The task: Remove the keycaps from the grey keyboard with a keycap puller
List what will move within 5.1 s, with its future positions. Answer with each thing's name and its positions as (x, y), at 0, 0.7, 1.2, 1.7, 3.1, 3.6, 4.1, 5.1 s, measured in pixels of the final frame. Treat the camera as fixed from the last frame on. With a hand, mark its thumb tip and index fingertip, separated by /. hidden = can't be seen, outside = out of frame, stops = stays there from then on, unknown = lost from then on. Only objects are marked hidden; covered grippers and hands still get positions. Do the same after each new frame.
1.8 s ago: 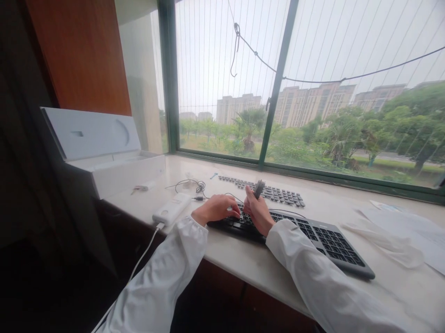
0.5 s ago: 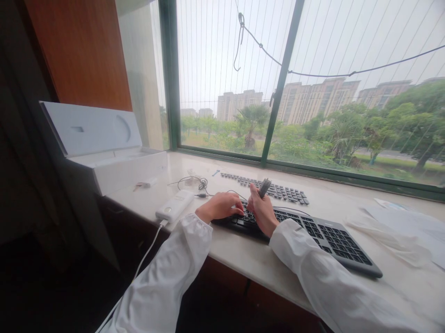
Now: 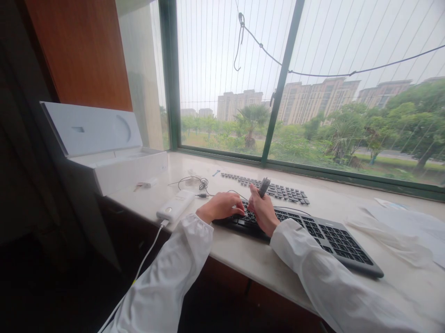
grey-handled keycap puller: (264, 190) (266, 190) (264, 188) (256, 186) (257, 191) (259, 192) (248, 202) (255, 195)
left hand: (245, 214)/(243, 213) (244, 213)/(243, 212) (244, 213)/(243, 212) (243, 213)/(243, 212) (246, 216)/(242, 213) (246, 215)/(243, 214) (240, 196)/(237, 197) (244, 198)/(243, 195)
right hand: (250, 184)/(255, 198) (253, 184)/(257, 197) (250, 184)/(255, 195) (245, 184)/(249, 195) (245, 187)/(250, 200) (247, 187)/(251, 203) (254, 206)/(244, 196) (247, 197)/(248, 195)

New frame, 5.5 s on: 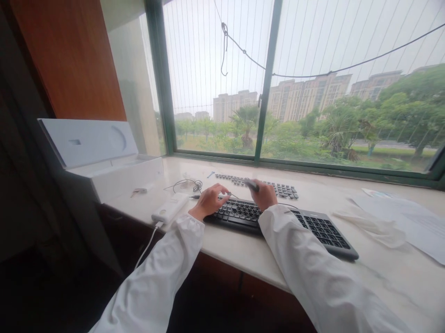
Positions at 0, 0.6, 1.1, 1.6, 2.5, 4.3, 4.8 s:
grey-handled keycap puller: (252, 186) (244, 194) (242, 195) (242, 195) (241, 195) (263, 181) (252, 183)
small dark keycap: (229, 194) (229, 178) (230, 180) (231, 181) (235, 179) hidden hidden
left hand: (229, 196)/(228, 193) (230, 181)/(228, 179) (230, 182)/(230, 181) (231, 182)/(230, 181) (236, 181)/(236, 180) (236, 209)/(233, 204) (236, 208)/(234, 207)
right hand: (249, 186)/(248, 186) (250, 200)/(251, 198) (248, 201)/(248, 199) (248, 201)/(249, 200) (248, 201)/(248, 199) (251, 178)/(257, 189) (241, 179)/(247, 191)

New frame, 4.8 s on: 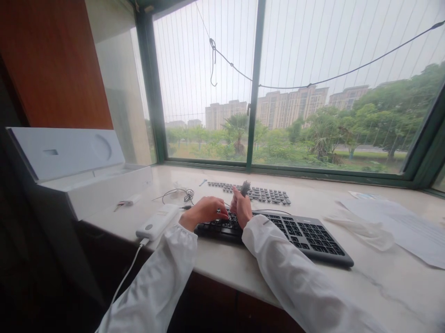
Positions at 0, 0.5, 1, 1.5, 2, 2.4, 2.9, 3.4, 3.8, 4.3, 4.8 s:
grey-handled keycap puller: (244, 191) (241, 191) (239, 189) (235, 189) (229, 190) (225, 194) (225, 197) (227, 198) (228, 202) stops
left hand: (228, 219)/(226, 217) (227, 218)/(226, 217) (227, 218)/(226, 217) (228, 218)/(227, 216) (227, 216)/(226, 216) (225, 216)/(223, 217) (224, 216)/(223, 217) (223, 216)/(222, 216) (225, 215)/(224, 214) (220, 211)/(221, 206) (223, 208)/(221, 204)
right hand: (233, 187)/(239, 200) (231, 187)/(234, 199) (230, 189)/(229, 198) (228, 188)/(224, 196) (219, 191)/(223, 202) (217, 195)/(223, 206) (217, 196)/(223, 208) (216, 197)/(222, 210) (227, 202)/(229, 205) (232, 209)/(224, 205) (231, 208)/(226, 202)

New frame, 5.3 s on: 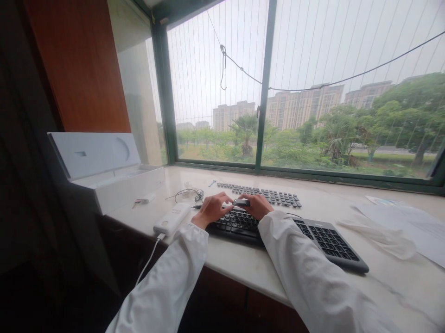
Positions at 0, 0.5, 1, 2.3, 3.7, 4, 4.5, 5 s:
grey-handled keycap puller: (242, 203) (240, 206) (240, 203) (237, 207) (237, 207) (236, 205) (242, 194) (248, 190)
small dark keycap: (232, 203) (232, 205) (227, 196) (231, 187) (232, 186) hidden hidden hidden
left hand: (233, 207)/(232, 203) (231, 207)/(232, 204) (227, 197)/(227, 195) (231, 188)/(230, 188) (230, 186)/(232, 186) (233, 186)/(233, 185) (228, 209)/(227, 210) (232, 216)/(232, 217)
right hand: (240, 205)/(239, 201) (244, 208)/(239, 204) (246, 206)/(245, 206) (242, 210)/(243, 206) (242, 209)/(243, 205) (244, 207)/(244, 205) (237, 193)/(242, 204) (239, 186)/(242, 199)

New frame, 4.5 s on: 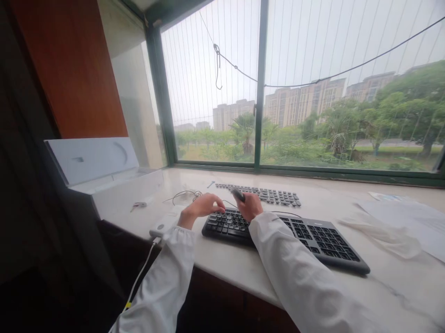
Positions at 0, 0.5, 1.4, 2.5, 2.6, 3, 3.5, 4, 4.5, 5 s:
grey-handled keycap puller: (238, 195) (244, 190) (240, 191) (239, 190) (236, 191) (229, 195) (231, 197) stops
left hand: (224, 211)/(224, 211) (228, 218)/(229, 218) stops

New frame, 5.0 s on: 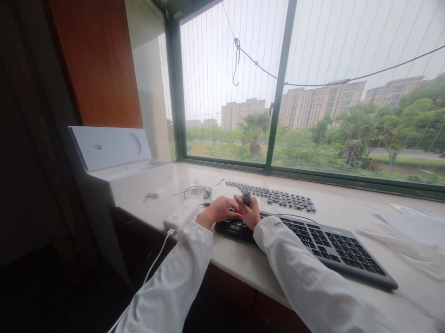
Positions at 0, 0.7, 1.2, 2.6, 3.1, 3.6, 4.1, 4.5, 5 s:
grey-handled keycap puller: (246, 198) (253, 194) (246, 197) (243, 206) (242, 207) (243, 207) (242, 206) (242, 206) (243, 198)
small dark keycap: hidden (240, 203) (237, 199) (230, 184) (234, 183) (236, 185) (236, 185) hidden hidden
left hand: (241, 215)/(239, 214) (240, 206)/(239, 202) (237, 202)/(237, 199) (232, 187)/(230, 186) (236, 186)/(234, 185) (238, 187)/(236, 186) (237, 187)/(236, 184) (238, 184)/(236, 182) (233, 195)/(233, 198)
right hand: (234, 197)/(240, 210) (247, 194)/(247, 201) (242, 200)/(244, 205) (250, 211)/(250, 209) (249, 212)/(249, 209) (249, 212)/(248, 210) (249, 211)/(248, 209) (249, 211)/(248, 209) (249, 200)/(249, 201)

